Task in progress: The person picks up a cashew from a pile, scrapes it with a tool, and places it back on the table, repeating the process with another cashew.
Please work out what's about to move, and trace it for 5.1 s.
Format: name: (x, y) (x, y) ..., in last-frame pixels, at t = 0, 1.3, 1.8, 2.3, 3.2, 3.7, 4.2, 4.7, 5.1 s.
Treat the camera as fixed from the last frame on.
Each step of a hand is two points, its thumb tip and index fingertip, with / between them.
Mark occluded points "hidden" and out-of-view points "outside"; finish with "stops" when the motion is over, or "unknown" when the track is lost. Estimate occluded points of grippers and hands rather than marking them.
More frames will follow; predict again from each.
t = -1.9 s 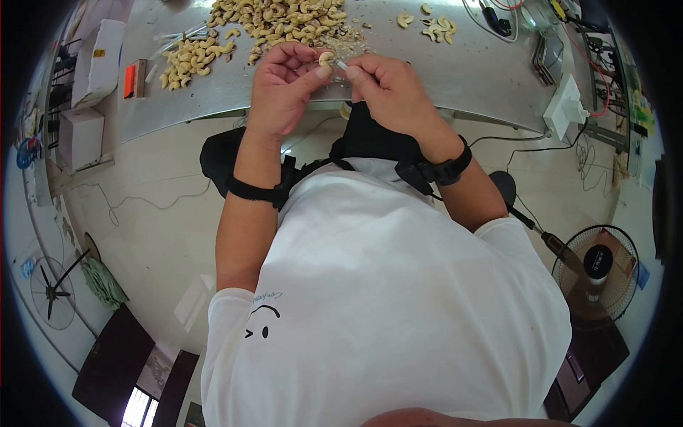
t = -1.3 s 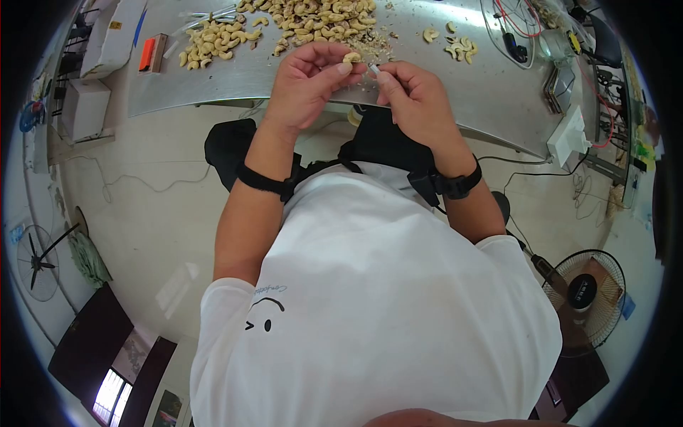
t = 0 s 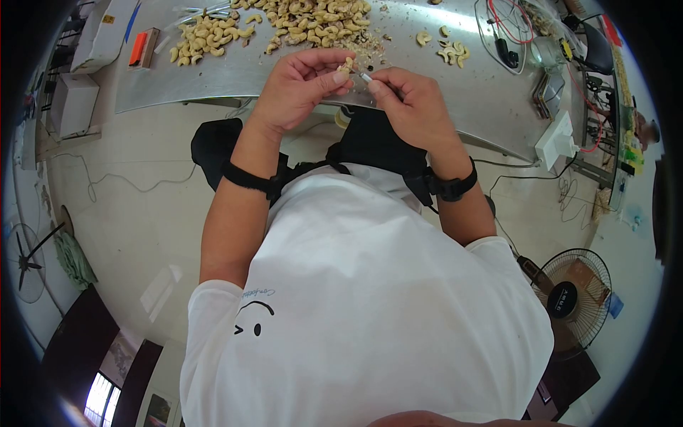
pale cashew nut: (346, 66) (346, 69) (348, 70) (349, 72) (351, 77) stops
small metal scraping knife: (366, 78) (369, 76) (371, 79) (370, 80) (368, 90) (374, 92) stops
left hand: (342, 74)/(351, 54) (340, 74)/(353, 59) (347, 82)/(353, 58) (349, 84)/(355, 63) (350, 92)/(355, 66) stops
right hand: (373, 86)/(373, 84) (375, 84)/(376, 78) (377, 86)/(374, 88) (378, 86)/(373, 91) (376, 94)/(375, 101) (383, 97)/(384, 97) stops

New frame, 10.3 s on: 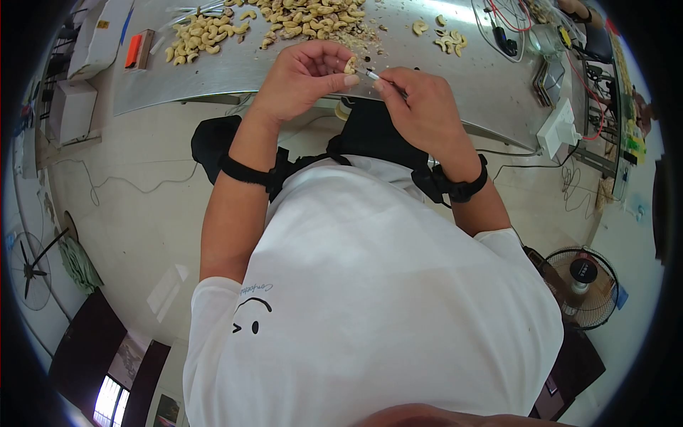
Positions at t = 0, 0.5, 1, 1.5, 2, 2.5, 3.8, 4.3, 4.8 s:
right hand: (382, 84)/(386, 86) (381, 86)/(382, 82) (383, 85)/(389, 90) (383, 86)/(386, 82) (383, 83)/(387, 75) (379, 83)/(382, 80) (382, 75)/(382, 70) (382, 79)/(378, 72) (382, 82)/(381, 81)

